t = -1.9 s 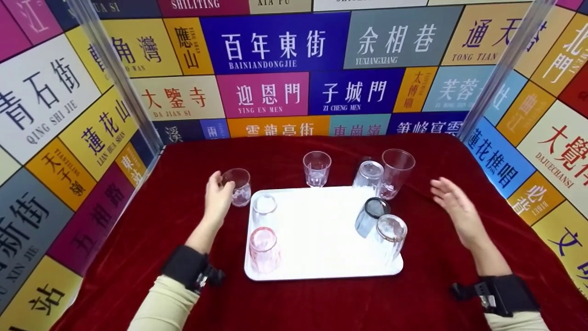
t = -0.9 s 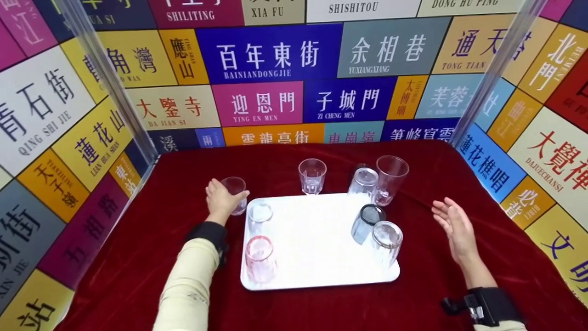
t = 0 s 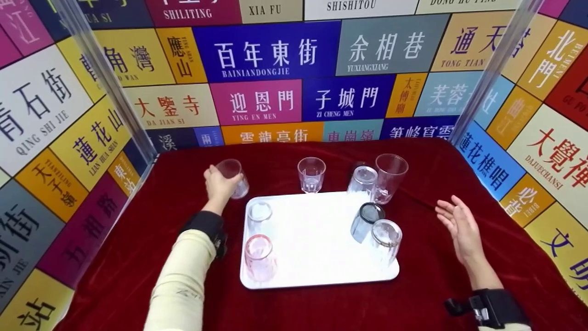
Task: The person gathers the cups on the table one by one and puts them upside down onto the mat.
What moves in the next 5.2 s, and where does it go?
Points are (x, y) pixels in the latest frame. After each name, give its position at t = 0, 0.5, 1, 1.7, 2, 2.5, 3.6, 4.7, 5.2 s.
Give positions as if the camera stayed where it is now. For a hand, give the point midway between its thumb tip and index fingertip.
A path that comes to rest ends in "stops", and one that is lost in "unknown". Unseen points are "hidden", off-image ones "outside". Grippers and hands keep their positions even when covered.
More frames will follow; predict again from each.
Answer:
short clear cup: (232, 178) (263, 167) (291, 180) (314, 188) (320, 195) (330, 253) (344, 259) stops
left hand: (233, 166) (252, 162) (279, 173) (304, 178) (295, 183) (285, 187) (273, 191) (303, 249) (300, 247)
right hand: (462, 201) (458, 193) (427, 174) (338, 177) (336, 187) (333, 235) (342, 236) (399, 163) (400, 164)

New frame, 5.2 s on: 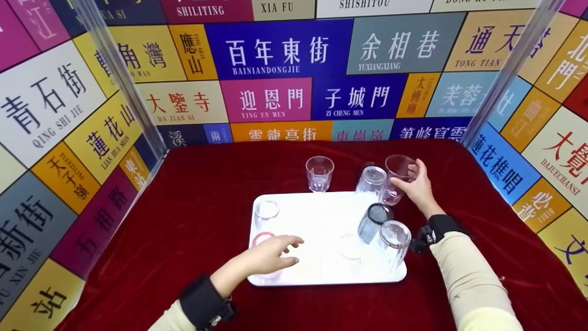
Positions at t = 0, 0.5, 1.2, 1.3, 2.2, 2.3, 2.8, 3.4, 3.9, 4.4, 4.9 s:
tall clear cup: (397, 179) (408, 159) (371, 159) (359, 167) (326, 184) (326, 186) (311, 191) (307, 247) (306, 253) stops
left hand: (307, 246) (304, 244) (318, 206) (320, 199) (316, 191) (313, 189) (301, 184) (326, 230) (325, 241) (324, 241) (323, 182)
right hand: (410, 165) (423, 142) (406, 142) (396, 149) (366, 174) (364, 176) (382, 162) (426, 182) (424, 192) (422, 193) (432, 192)

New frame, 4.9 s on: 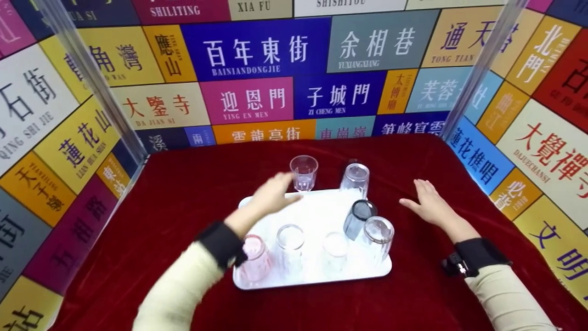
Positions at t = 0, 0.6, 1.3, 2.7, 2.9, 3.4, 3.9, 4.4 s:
clear faceted cup: (303, 173) (303, 173) (307, 170) (308, 168) (309, 168) (309, 151) (298, 139) (314, 164)
left hand: (306, 182) (304, 170) (309, 158) (309, 160) (309, 160) (302, 146) (276, 142) (296, 168)

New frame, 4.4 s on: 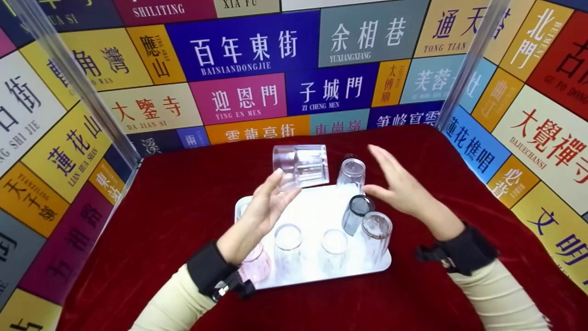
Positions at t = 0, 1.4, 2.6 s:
clear faceted cup: (300, 166) (324, 207) (322, 220)
left hand: (289, 167) (248, 195) (223, 209)
right hand: (370, 164) (325, 197) (327, 214)

